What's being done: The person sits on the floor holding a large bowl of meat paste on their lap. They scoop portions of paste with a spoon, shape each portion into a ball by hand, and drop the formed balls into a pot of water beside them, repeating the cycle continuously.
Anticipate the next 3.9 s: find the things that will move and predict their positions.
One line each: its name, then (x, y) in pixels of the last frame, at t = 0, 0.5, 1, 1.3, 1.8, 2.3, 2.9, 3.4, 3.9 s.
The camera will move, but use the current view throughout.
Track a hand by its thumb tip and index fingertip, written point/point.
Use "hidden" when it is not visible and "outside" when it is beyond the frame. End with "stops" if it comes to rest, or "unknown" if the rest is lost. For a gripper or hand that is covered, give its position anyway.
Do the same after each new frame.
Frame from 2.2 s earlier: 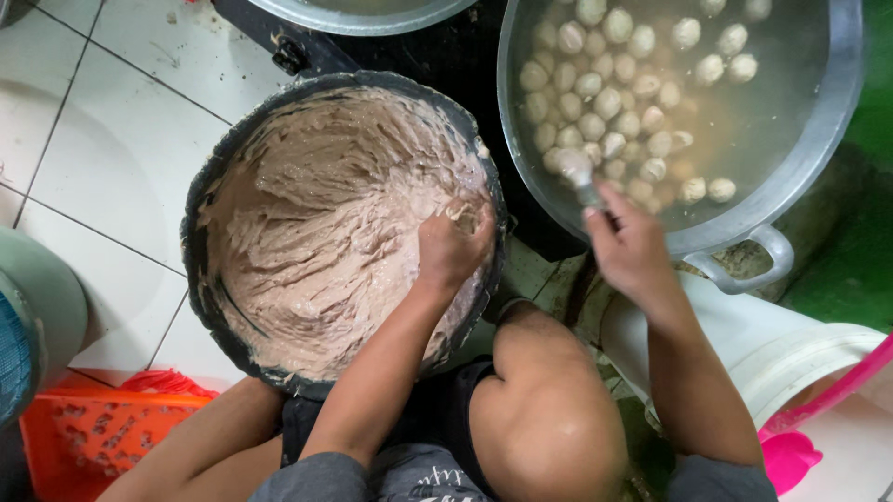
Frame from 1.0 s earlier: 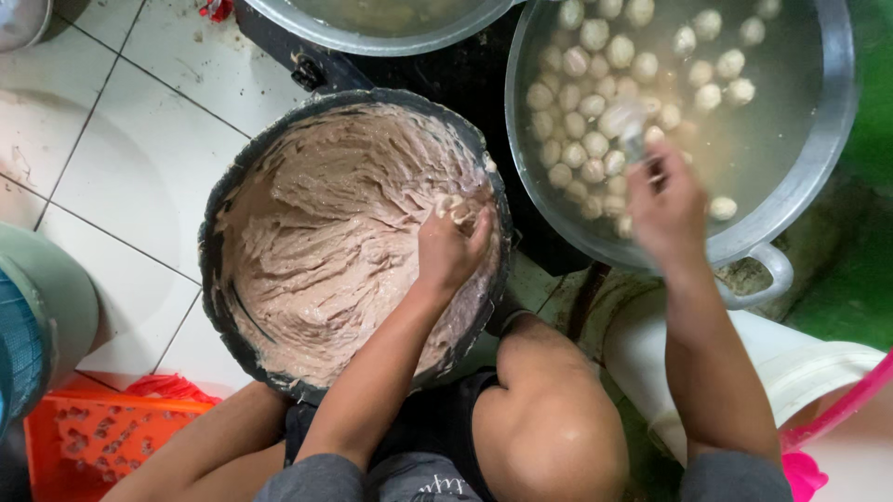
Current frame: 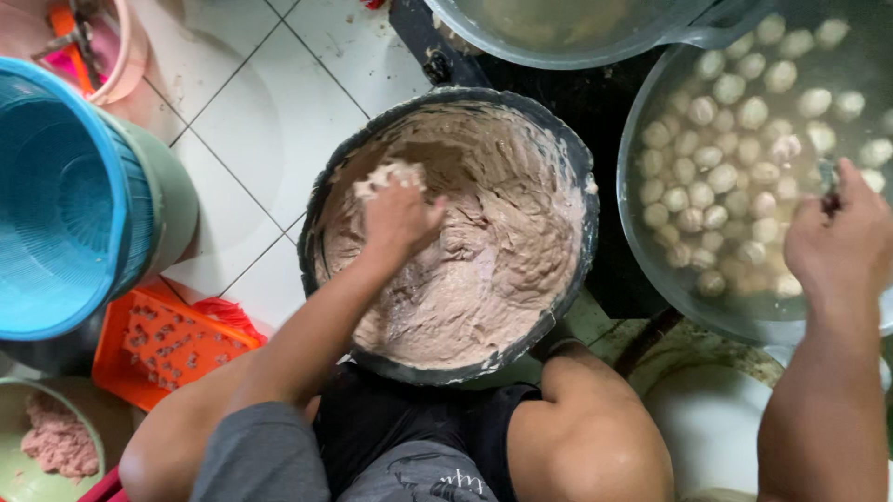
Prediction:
small metal spoon: (827, 179) (553, 319) (558, 246) (614, 261) (593, 268) (847, 252) (585, 291) (729, 260) (588, 290)
left hand: (445, 202)/(407, 196) (399, 308)/(377, 312) (542, 233)/(525, 227) (574, 246)/(563, 241) (561, 258)/(549, 234) (573, 254)/(563, 246) (576, 262)/(567, 257) (569, 252)/(564, 245) (576, 275)/(575, 264)
right hand: (807, 191)/(840, 154) (624, 418)/(613, 302) (601, 300)/(588, 242) (627, 289)/(630, 261) (619, 293)/(611, 267) (813, 282)/(836, 266) (602, 312)/(597, 288) (719, 285)/(735, 263) (602, 311)/(596, 288)

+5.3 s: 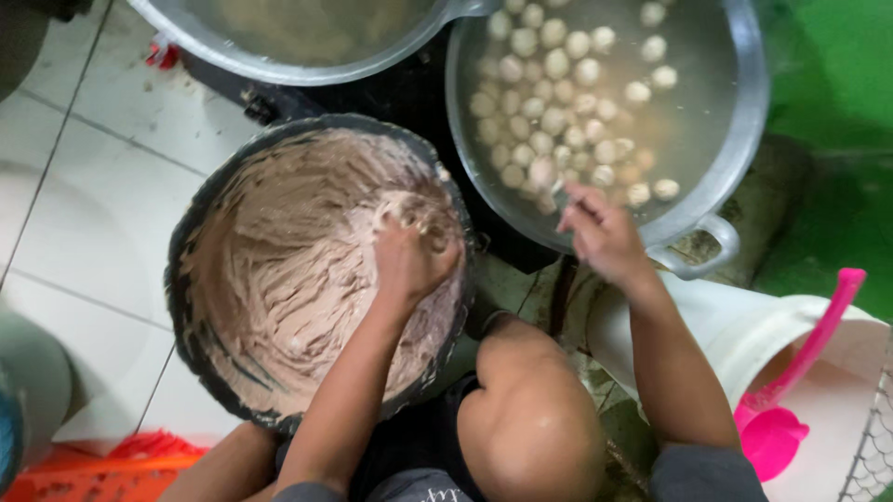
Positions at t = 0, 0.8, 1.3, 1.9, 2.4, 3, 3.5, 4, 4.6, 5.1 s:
small metal spoon: (558, 191) (480, 244) (559, 131) (551, 150) (474, 228) (500, 193) (491, 187) (562, 98) (458, 240) (555, 101)
left hand: (454, 244)/(442, 228) (469, 239)/(461, 234) (431, 241)/(401, 237) (454, 220)/(443, 229) (452, 227)/(439, 226) (455, 216)/(444, 222) (442, 224)/(421, 215) (424, 249)/(390, 242) (445, 235)/(438, 233) (447, 241)/(428, 241)
right hand: (573, 212)/(565, 189) (500, 264)/(485, 234) (565, 155)/(561, 133) (561, 181)/(555, 164) (498, 239)/(478, 215) (526, 205)/(515, 179) (510, 200)/(498, 179) (554, 126)/(564, 95) (475, 258)/(463, 236) (556, 127)/(558, 107)

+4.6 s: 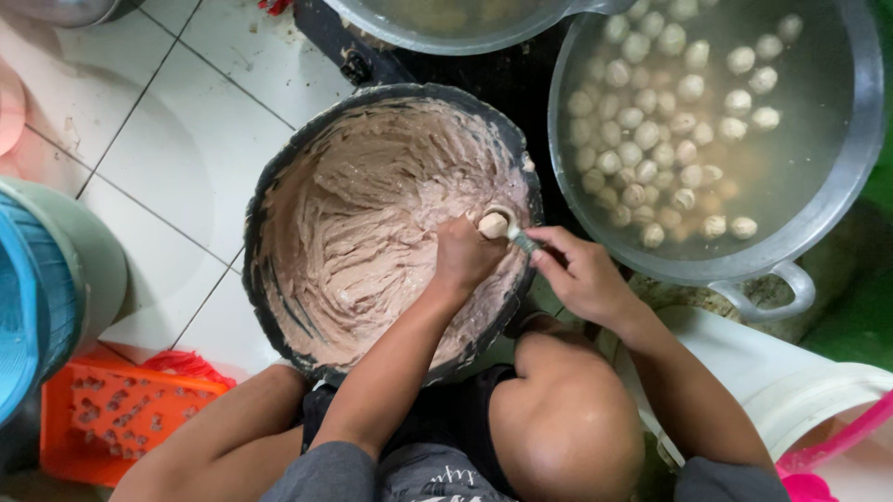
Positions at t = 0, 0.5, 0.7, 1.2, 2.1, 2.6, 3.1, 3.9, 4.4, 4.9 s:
small metal spoon: (516, 236) (644, 118) (662, 123) (525, 244) (504, 250) (515, 242) stops
wire skimmer with wooden handle: hidden hidden hidden hidden outside outside (747, 316) outside outside outside
left hand: (508, 227)/(502, 223) (505, 234)/(485, 230) (510, 219)/(500, 218) (512, 231)/(506, 219) (419, 216)/(401, 215) (457, 216)/(436, 213) (453, 229)/(429, 212) (449, 236)/(434, 222) (457, 231)/(441, 223) (461, 236)/(442, 222)
right hand: (536, 256)/(527, 232) (645, 143)/(652, 123) (654, 148)/(661, 137) (550, 249)/(541, 240) (590, 289)/(608, 259) outside (789, 420)/(857, 430) outside outside outside

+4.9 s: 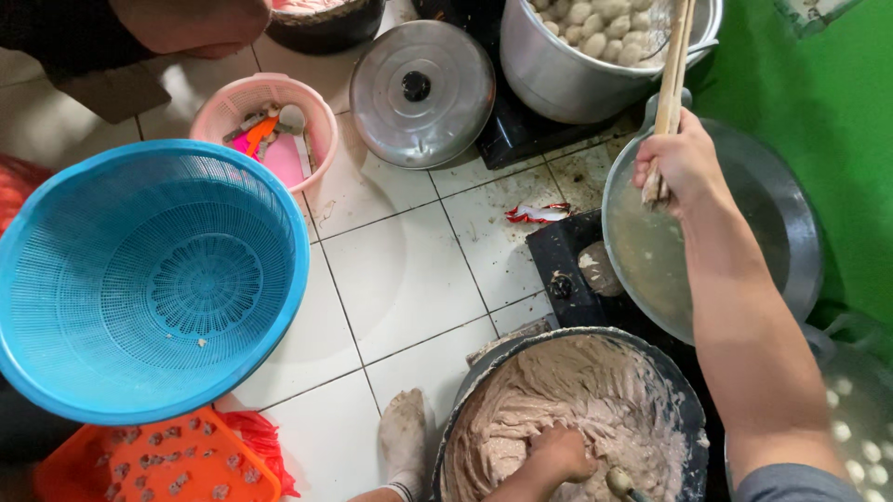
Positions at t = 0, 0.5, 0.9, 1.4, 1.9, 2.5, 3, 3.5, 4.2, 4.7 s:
wire skimmer with wooden handle: (677, 49) (660, 53) (692, 32) (677, 51) (680, 48) (661, 51) (755, 55) (658, 56) (668, 69) (654, 64)
right hand: (639, 145)/(650, 110) (652, 152)/(650, 115) (648, 114)/(662, 81) (653, 154)/(663, 107) (682, 138)/(675, 92) (665, 141)/(683, 72) (734, 141)/(751, 63) (632, 109)/(641, 88) (645, 122)/(654, 111) (653, 138)/(648, 95)

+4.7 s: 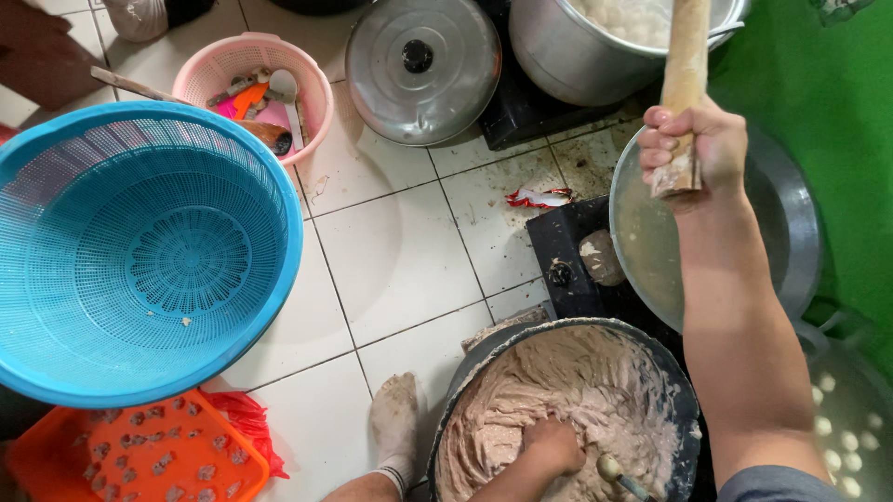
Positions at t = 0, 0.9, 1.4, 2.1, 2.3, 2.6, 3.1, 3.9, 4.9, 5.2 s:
small metal spoon: (628, 482) (628, 482) (628, 482) (611, 447) (760, 489) outside outside outside outside (665, 496)
wire skimmer with wooden handle: (688, 42) (652, 65) (666, 112) (686, 182) (686, 182) (686, 182) hidden hidden hidden hidden
left hand: (589, 453)/(567, 435) (586, 446)/(569, 436) (586, 453)/(559, 431) (557, 397)/(519, 354) (587, 427)/(551, 391) (628, 461)/(606, 454) (629, 480)/(622, 475) (624, 455)/(601, 456) (618, 460)/(597, 446) (639, 472)/(626, 466)
right hand: (673, 123)/(670, 76) (587, 112)/(648, 75) (801, 466)/(824, 433) (637, 484)/(629, 466) outside/(767, 498) outside outside outside outside outside/(681, 497)

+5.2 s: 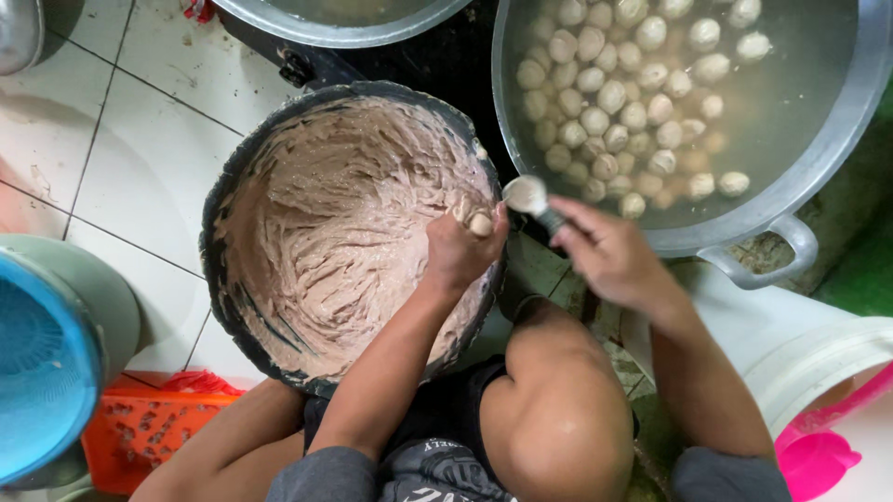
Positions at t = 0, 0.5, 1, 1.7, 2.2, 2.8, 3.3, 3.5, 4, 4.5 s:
small metal spoon: (543, 212) (594, 171) (576, 189) (710, 116) (561, 198) (666, 129) (523, 220) (513, 229) (725, 99) (517, 214)
left hand: (502, 210)/(489, 212) (479, 211)/(464, 207) (498, 207)/(489, 209) (477, 230)/(435, 214) (500, 206)/(486, 209) (486, 213)/(460, 211) (505, 214)/(493, 208) (504, 228)/(494, 217) (485, 185)/(452, 166) (505, 204)/(491, 200)
right hand: (570, 234)/(558, 201) (606, 193)/(602, 156) (591, 213)/(589, 182) (699, 145)/(718, 105) (585, 218)/(575, 199) (663, 157)/(675, 121) (547, 246)/(531, 211) (537, 251)/(517, 224) (712, 112)/(742, 73) (533, 240)/(518, 203)

